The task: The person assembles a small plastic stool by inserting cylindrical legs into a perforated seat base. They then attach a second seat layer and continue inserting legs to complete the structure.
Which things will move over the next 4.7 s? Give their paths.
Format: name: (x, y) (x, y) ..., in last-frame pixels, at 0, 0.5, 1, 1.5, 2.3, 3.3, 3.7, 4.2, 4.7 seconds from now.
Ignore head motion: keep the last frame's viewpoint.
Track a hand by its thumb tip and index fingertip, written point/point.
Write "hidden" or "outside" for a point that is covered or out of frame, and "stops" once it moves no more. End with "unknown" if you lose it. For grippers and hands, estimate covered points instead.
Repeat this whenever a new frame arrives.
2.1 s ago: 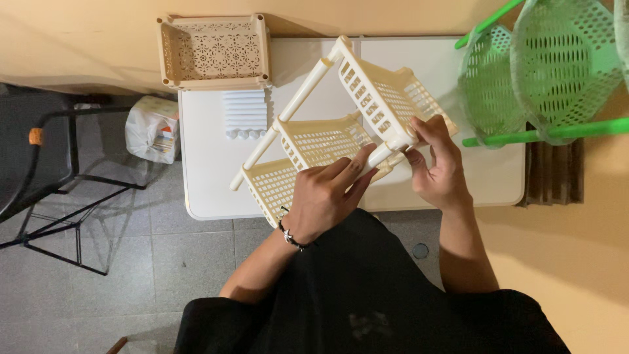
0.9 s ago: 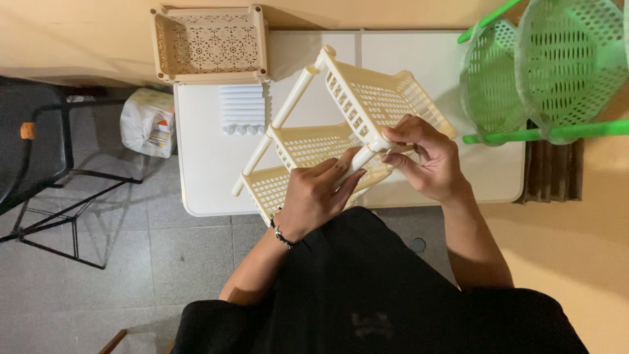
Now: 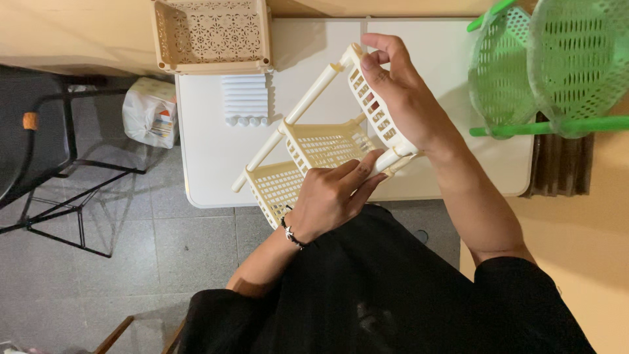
cream three-tier plastic rack: (329, 143) (331, 145) (330, 146) (353, 128) (337, 129) (346, 117) (339, 113) (339, 107) (356, 121)
left hand: (380, 180)/(377, 150) (382, 180)/(380, 152) (385, 185)/(383, 156) (323, 132)/(317, 102) (352, 131)/(349, 101) (377, 143)/(383, 103) (370, 157)/(380, 121) (390, 194)/(405, 163) (335, 123)/(326, 85)
right hand: (369, 65)/(365, 44) (357, 83)/(358, 54) (356, 96)/(352, 57) (386, 124)/(382, 73) (399, 113)/(400, 78) outside (381, 49)/(391, 30) (401, 123)/(400, 91) (400, 179)/(401, 152)

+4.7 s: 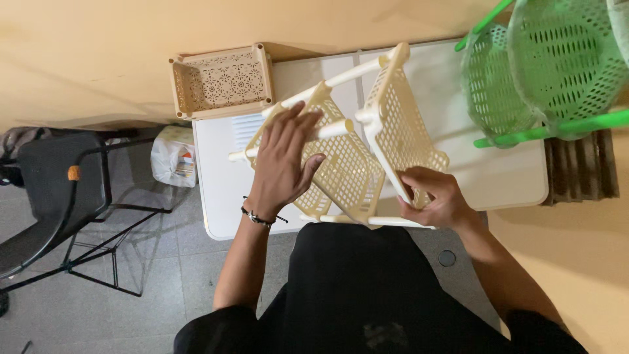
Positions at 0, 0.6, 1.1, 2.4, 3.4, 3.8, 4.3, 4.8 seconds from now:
cream three-tier plastic rack: (346, 148) (329, 154) (328, 155) (328, 160) (323, 166) (318, 172) (340, 177) (336, 170)
left hand: (324, 152)/(313, 120) (353, 176)/(353, 146) (354, 178)/(356, 147) (351, 170)/(353, 142) (362, 196)/(366, 170) (368, 216)/(371, 188) (338, 178)/(326, 178) (339, 179)/(322, 177)
right hand: (398, 198)/(393, 172) (387, 157)/(405, 123) (397, 164)/(416, 135) (396, 165)/(396, 131) (392, 108)/(393, 93) (379, 137)/(386, 104) (397, 169)/(399, 134) (400, 168)/(398, 138)

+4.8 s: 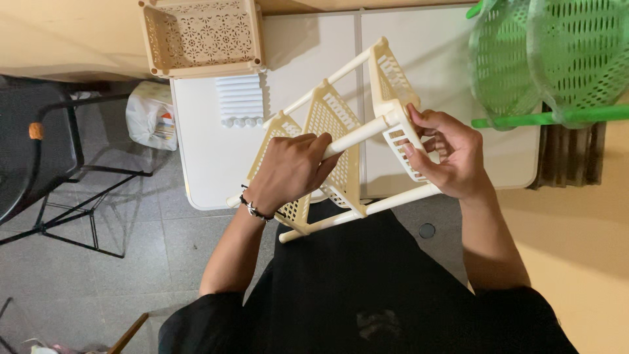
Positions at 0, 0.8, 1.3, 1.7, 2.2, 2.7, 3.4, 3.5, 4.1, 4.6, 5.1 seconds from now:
cream three-tier plastic rack: (336, 146) (343, 150) (359, 88) (372, 76) (365, 63) (360, 68) (357, 64) (357, 64) (406, 41) (415, 37) (395, 44)
left hand: (338, 156)/(320, 153) (356, 167)/(340, 161) (324, 134)/(311, 139) (315, 136)/(331, 128) (310, 110)/(323, 96) (323, 116)/(325, 100) (298, 100)/(293, 80) (305, 85)/(303, 67) (363, 54)/(361, 40) (372, 45)/(370, 32) (311, 149)/(303, 130)
right hand: (406, 147)/(408, 113) (426, 63)/(406, 66) (495, 99)/(469, 94) (455, 120)/(418, 113) (414, 110)/(395, 102) (405, 121)/(385, 103) (421, 88)/(418, 69) (405, 77)/(407, 61) (448, 48)/(447, 37) (473, 34)/(462, 23) (453, 129)/(463, 107)

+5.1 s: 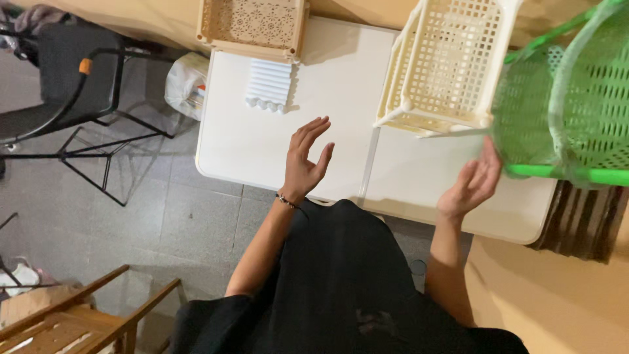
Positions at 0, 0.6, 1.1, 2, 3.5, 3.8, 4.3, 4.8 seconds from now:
beige floral perforated tray: (254, 22) (254, 22) (254, 22) (271, 30) (274, 107) (273, 134) (212, 168) (194, 166)
short white flared plastic foot: (280, 108) (280, 108) (280, 108) (280, 108) (280, 108) (280, 108) (280, 108) (297, 115)
left hand: (332, 144)/(329, 124) (247, 130)/(245, 116) (205, 52)/(206, 46) (230, 35)/(226, 42) (213, 95)/(219, 84) (203, 118)/(212, 95) (190, 162)/(172, 139) (192, 160)/(173, 138)
right hand: (473, 158)/(488, 140) (330, 142)/(338, 119) (321, 79)/(327, 72) (319, 40)/(326, 42) (350, 110)/(350, 94) (351, 134)/(348, 122) (321, 144)/(320, 136) (297, 123)/(303, 110)

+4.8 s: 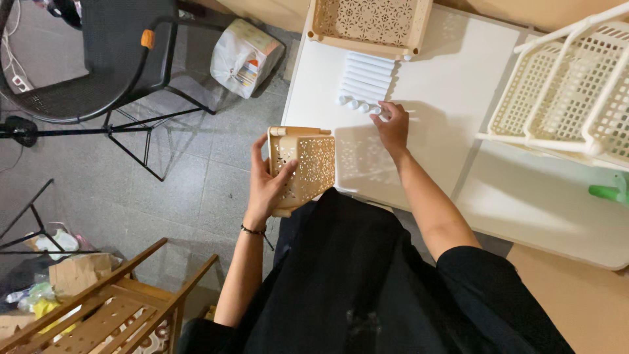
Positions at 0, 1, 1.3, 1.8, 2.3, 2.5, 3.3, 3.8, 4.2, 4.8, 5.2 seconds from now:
beige floral perforated tray: (303, 169) (360, 160) (365, 166) (365, 169) (366, 170) (367, 168) (383, 121) (402, 109) (383, 132) (316, 120) (301, 117)
short white flared plastic foot: (382, 111) (416, 139) (405, 151) (398, 157) (398, 159) (399, 158) (381, 180) (430, 191) (381, 222) (340, 198) (332, 189)
left hand: (295, 161)/(269, 134) (372, 166)/(353, 121) (376, 174)/(358, 126) (377, 178)/(359, 131) (377, 180)/(359, 131) (376, 182)/(361, 134) (371, 192)/(345, 164) (346, 206)/(347, 137) (403, 108)/(365, 45) (313, 103)/(273, 73) (299, 109)/(259, 85)
right hand: (370, 117)/(379, 103) (403, 138)/(409, 123) (390, 148)/(401, 131) (385, 158)/(397, 133) (384, 158)/(403, 136) (391, 156)/(402, 139) (409, 119)/(379, 124) (403, 111)/(368, 105) (400, 99)/(371, 93) (383, 111)/(387, 101) (367, 116)/(373, 102)

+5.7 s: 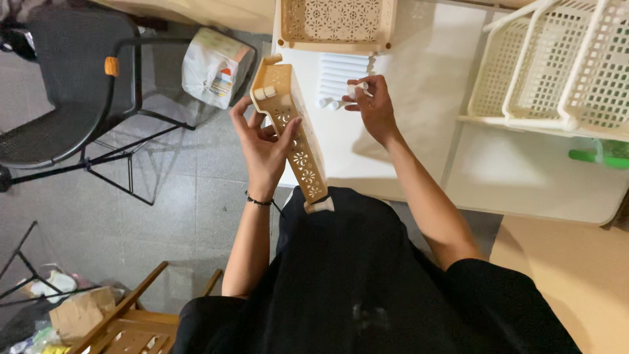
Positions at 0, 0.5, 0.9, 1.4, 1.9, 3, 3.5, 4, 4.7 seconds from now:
beige floral perforated tray: (292, 133) (331, 131) (358, 144) (366, 148) (370, 131) (344, 161) (264, 169) (263, 158) (318, 151)
short white flared plastic foot: (323, 206) (339, 215) (351, 237) (356, 244) (349, 224) hidden (305, 172) (300, 160) hidden
short white flared plastic foot: (358, 90) (381, 92) (404, 126) (394, 130) (402, 136) (332, 225) (275, 225) (275, 214) (322, 215)
short white flared plastic foot: (334, 104) (334, 104) (334, 104) (334, 104) (334, 104) (334, 104) (334, 104) (360, 105) (409, 130)
left hand: (296, 121)/(255, 99) (346, 131)/(312, 97) (376, 154)/(343, 115) (383, 160)/(352, 118) (385, 162)/(358, 124) (350, 159)/(331, 112) (255, 164)/(224, 131) (257, 156)/(228, 126) (322, 160)/(299, 121)
right hand: (358, 88)/(359, 83) (375, 101)/(385, 82) (395, 130)/(403, 114) (394, 149)/(415, 113) (416, 157)/(418, 113) (377, 93)/(358, 100) (349, 121)/(356, 104) (358, 113)/(364, 106) (402, 123)/(403, 112)

